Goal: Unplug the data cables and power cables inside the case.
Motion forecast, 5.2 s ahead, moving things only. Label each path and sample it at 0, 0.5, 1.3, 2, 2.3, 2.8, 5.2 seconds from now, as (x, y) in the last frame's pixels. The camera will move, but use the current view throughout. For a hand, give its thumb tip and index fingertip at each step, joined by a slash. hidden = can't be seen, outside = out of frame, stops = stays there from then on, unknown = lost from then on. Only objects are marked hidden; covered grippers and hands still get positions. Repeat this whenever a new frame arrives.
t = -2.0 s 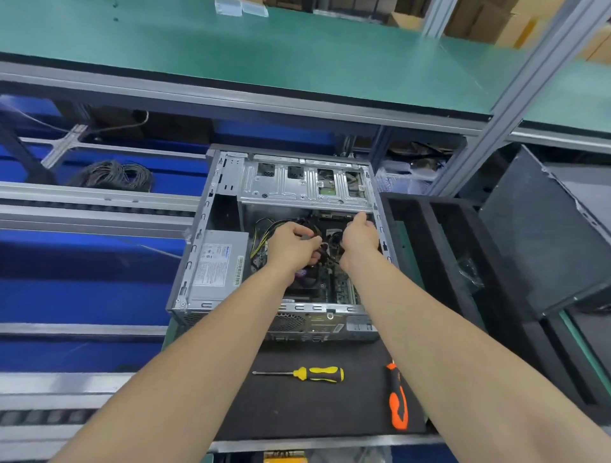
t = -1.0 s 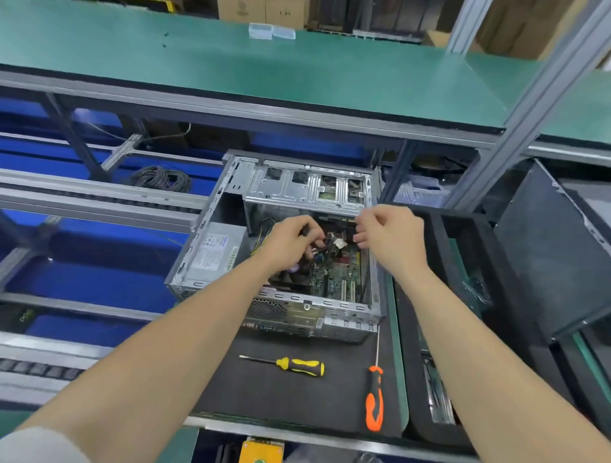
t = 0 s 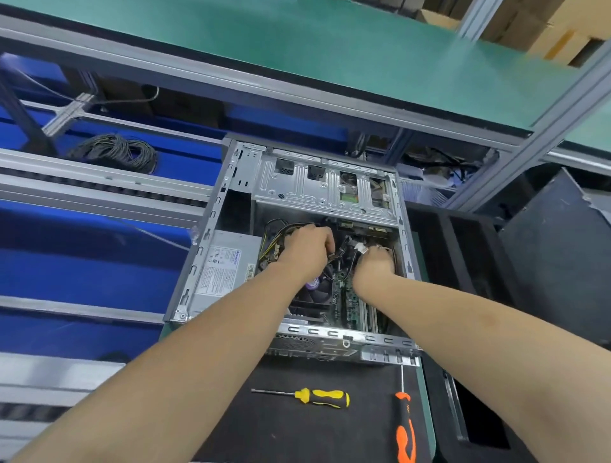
black SATA power cable with white label: (351, 248) (358, 252) (355, 287) (352, 290) (352, 288) (352, 288) (353, 268)
left hand: (311, 246)/(331, 250) (330, 262)/(348, 234) (367, 245)/(354, 260) (376, 259)/(364, 252) (378, 256)/(365, 251) (373, 256)/(358, 252) (344, 258)/(347, 254)
right hand: (356, 268)/(363, 256) (352, 278)/(347, 275) (358, 284)/(348, 282) (359, 285)/(352, 283) (360, 286)/(351, 283) (360, 286)/(350, 282) (362, 256)/(360, 258)

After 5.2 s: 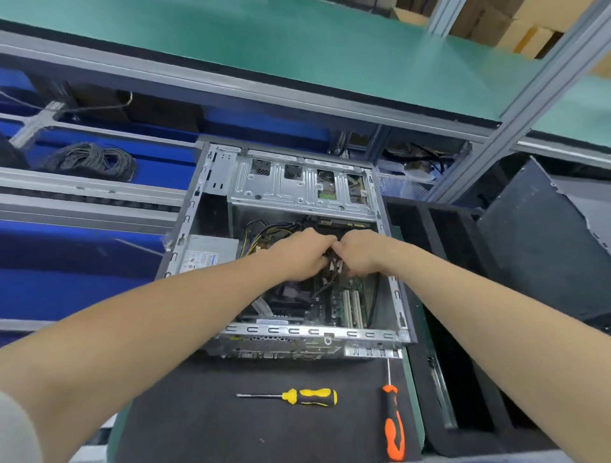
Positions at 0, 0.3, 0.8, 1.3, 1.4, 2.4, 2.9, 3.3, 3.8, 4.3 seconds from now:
black cable with yellow-orange plug: (374, 301) (374, 301) (374, 301) (374, 301) (374, 301) (374, 301) hidden hidden hidden (369, 273)
left hand: (325, 255)/(328, 251) (344, 283)/(326, 259) (324, 262)/(318, 248) (320, 256)/(334, 247) (320, 261)/(353, 268) (327, 295)/(343, 297) (324, 297)/(319, 293) (354, 308)/(355, 302) (338, 296)/(339, 290) (331, 289)/(338, 288)
right hand: (342, 253)/(341, 254) (338, 267)/(337, 254) (348, 261)/(351, 262) (364, 316)/(369, 298) (362, 313)/(361, 308) (363, 316)/(359, 315) (365, 308)/(357, 308) (338, 270)/(347, 274) (359, 306)/(361, 296) (367, 327)/(368, 331)

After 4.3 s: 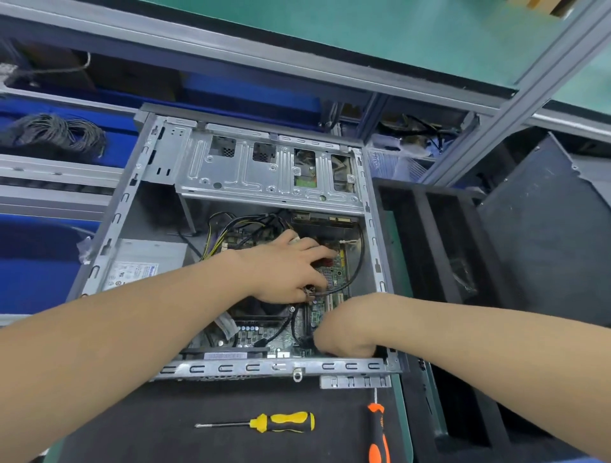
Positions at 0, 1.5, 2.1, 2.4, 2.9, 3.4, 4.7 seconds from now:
right hand: (352, 340)/(353, 343) (303, 339)/(318, 353) (298, 343)/(310, 346) (294, 341)/(315, 350) (294, 344)/(317, 344) (291, 349)/(302, 343) (295, 349)/(312, 339)

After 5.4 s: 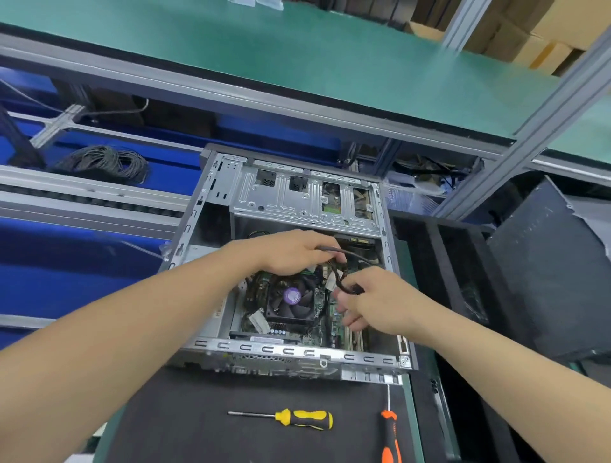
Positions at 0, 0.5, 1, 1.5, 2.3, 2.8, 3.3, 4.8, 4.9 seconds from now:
black SATA power cable with white label: (334, 277) (336, 278) (353, 276) (346, 272) (342, 276) (349, 281) (342, 275) (310, 242) (305, 233)
black cable with yellow-orange plug: (355, 255) (348, 247) (330, 250) (331, 234) (320, 239) (336, 245) (340, 292) (335, 239) (337, 237)
black power supply lead with white tag: hidden (317, 259) (308, 262) (312, 263) (315, 265) (316, 288) (307, 305) hidden hidden
left hand: (332, 252)/(344, 261) (308, 227)/(317, 238) (285, 223)/(308, 218) (298, 207)/(306, 205) (309, 212)/(312, 213) (302, 220)/(307, 225) (331, 281)/(328, 284) (301, 241)/(316, 227) (299, 236)/(312, 218)
right hand: (338, 292)/(343, 306) (309, 285)/(331, 277) (350, 289)/(336, 283) (334, 285)/(334, 281) (321, 277)/(320, 296) (330, 308)/(319, 312) (318, 303)/(310, 299) (303, 274)/(296, 276) (295, 271)/(287, 268)

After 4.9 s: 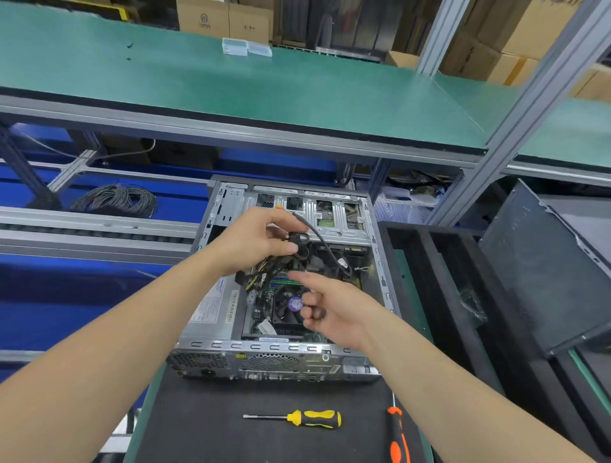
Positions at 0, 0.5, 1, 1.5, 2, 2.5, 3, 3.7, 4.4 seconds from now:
black SATA power cable with white label: (301, 244) (282, 236) (282, 236) (273, 242) hidden hidden hidden (298, 248) (298, 237)
black cable with yellow-orange plug: (322, 240) (318, 238) (335, 236) (338, 306) (350, 318) stops
black power supply lead with white tag: hidden (277, 285) (275, 285) (275, 285) hidden hidden hidden (267, 279) (295, 268)
left hand: (296, 247)/(306, 230) (285, 246)/(294, 218) (282, 248)/(289, 211) (275, 249)/(288, 237) (270, 264)/(305, 267) (293, 279)/(316, 280) (290, 280)/(315, 284) (276, 249)/(303, 240) (292, 221)/(287, 231)
right hand: (295, 278)/(288, 277) (305, 311)/(335, 326) (338, 253)/(352, 274) (353, 300)/(343, 313) (330, 289)/(343, 288) (341, 280)/(340, 282) (344, 278)/(337, 283) (314, 244)/(319, 248) (297, 254)/(288, 234)

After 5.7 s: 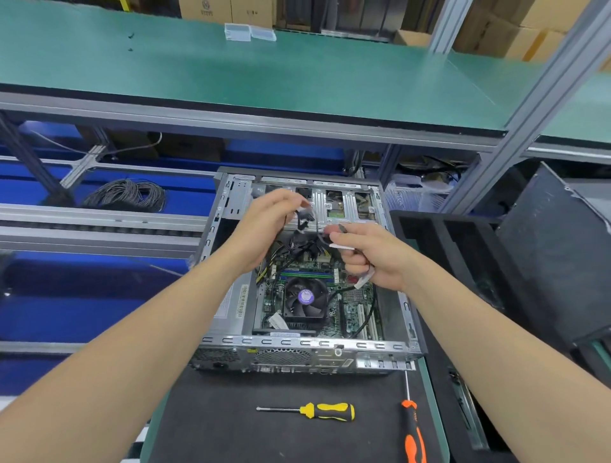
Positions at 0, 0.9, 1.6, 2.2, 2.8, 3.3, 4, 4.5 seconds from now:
black SATA power cable with white label: (329, 241) (323, 225) (272, 204) (278, 224) (283, 230) (284, 230) (266, 178) (350, 161)
black power supply lead with white tag: (364, 278) (271, 288) (271, 288) (271, 288) (271, 288) (271, 288) (271, 288) hidden
left hand: (300, 202)/(309, 207) (325, 239)/(315, 222) (282, 203)/(281, 211) (288, 222)/(287, 225) (294, 228)/(292, 231) (295, 228)/(292, 232) (275, 170)/(279, 169) (357, 148)/(369, 121)
right hand: (330, 239)/(325, 236) (313, 182)/(307, 206) (331, 261)/(319, 254) (319, 254)/(318, 255) (324, 265)/(321, 261) (326, 261)/(321, 253) (294, 252)/(301, 255) (340, 223)/(334, 204)

